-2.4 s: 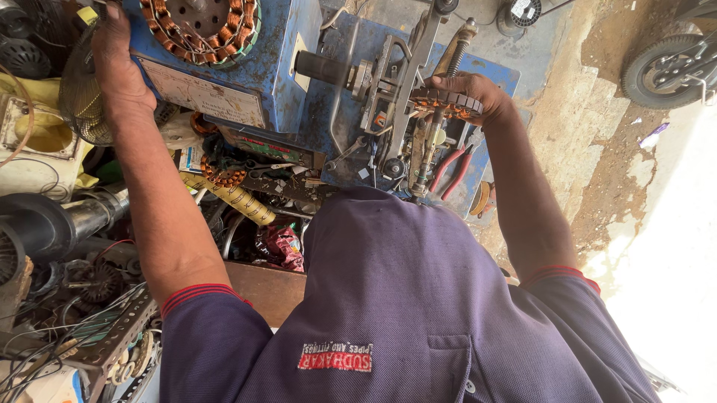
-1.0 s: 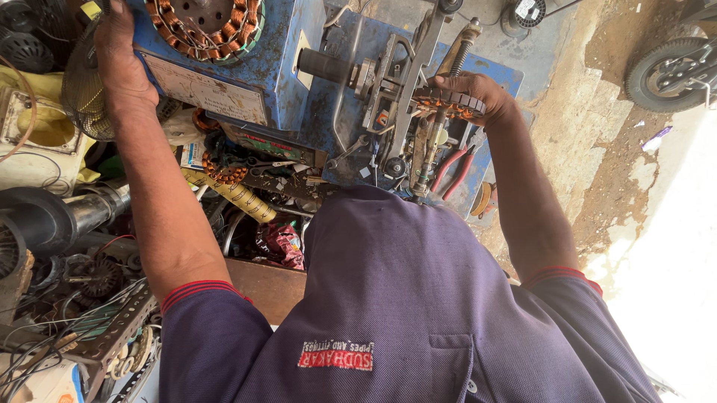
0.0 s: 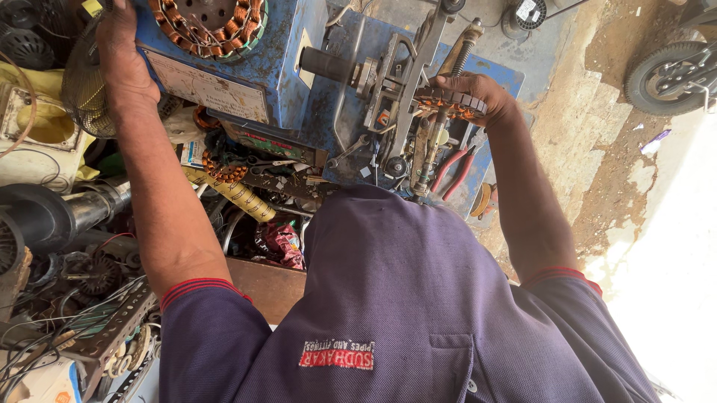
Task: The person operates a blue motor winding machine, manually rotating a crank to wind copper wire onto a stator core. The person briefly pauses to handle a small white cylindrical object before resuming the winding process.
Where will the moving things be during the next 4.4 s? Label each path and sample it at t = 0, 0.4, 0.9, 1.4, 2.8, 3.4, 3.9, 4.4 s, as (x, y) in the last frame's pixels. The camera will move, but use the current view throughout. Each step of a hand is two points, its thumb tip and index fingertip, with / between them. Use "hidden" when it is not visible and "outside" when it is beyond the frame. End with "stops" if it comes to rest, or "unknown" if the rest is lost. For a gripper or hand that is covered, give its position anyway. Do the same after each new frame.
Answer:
copper-wound stator core with grey rim: (450, 102) (451, 102) (451, 101) (452, 103) (478, 105) stops
left hand: (120, 12)/outside (121, 11)/(140, 0) (120, 12)/(141, 1) (118, 13)/(136, 10) (447, 130)/(441, 126) (472, 88)/(474, 75) (460, 92)/(449, 94) (451, 157)/(451, 157)
right hand: (442, 78)/(425, 91) (442, 78)/(425, 89) (441, 78)/(424, 91) (468, 69)/(455, 74) (456, 119)/(466, 94) (461, 122)/(476, 104) (470, 127)/(481, 103) (475, 126)/(490, 97)

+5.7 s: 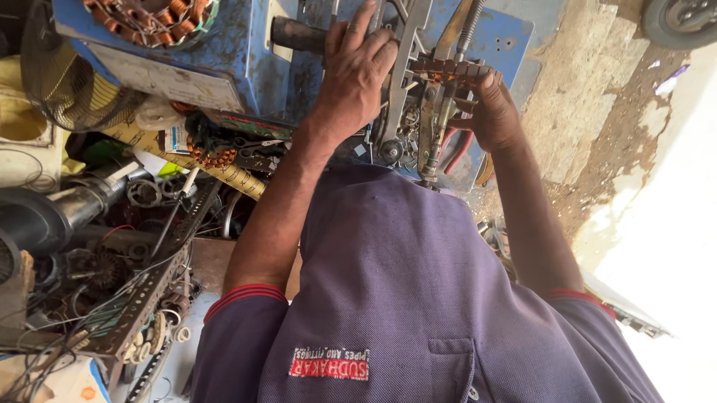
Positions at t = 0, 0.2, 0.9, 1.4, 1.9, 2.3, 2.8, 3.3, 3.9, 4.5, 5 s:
metal wire guide arm of the winding machine: (400, 65) (397, 68) (391, 60) (410, 54) stops
left hand: (381, 60)/(393, 47) (379, 65)/(390, 49) (368, 62)/(386, 29) (67, 40)/(53, 27) (56, 35)/(58, 28) (278, 133)/(257, 110) (289, 141)/(289, 133) (309, 140)/(311, 135) (90, 57)/(90, 43) outside outside
right hand: (493, 81)/(467, 64) (483, 82)/(457, 66) (499, 54)/(444, 56) (451, 38)/(433, 56) (452, 30)/(434, 52) (446, 29)/(428, 47) (451, 27)/(428, 47) (450, 26)/(430, 46) (454, 25)/(434, 45) stops

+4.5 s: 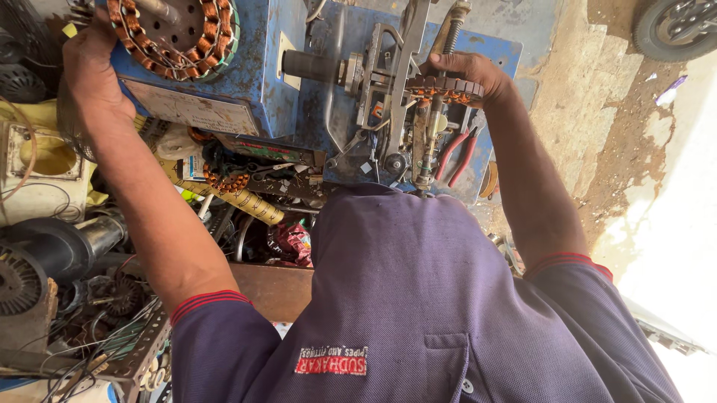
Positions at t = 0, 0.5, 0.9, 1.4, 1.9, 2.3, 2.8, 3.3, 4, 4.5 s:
left hand: (99, 19)/(121, 20) (101, 46)/(120, 34) (97, 43)/(118, 32) stops

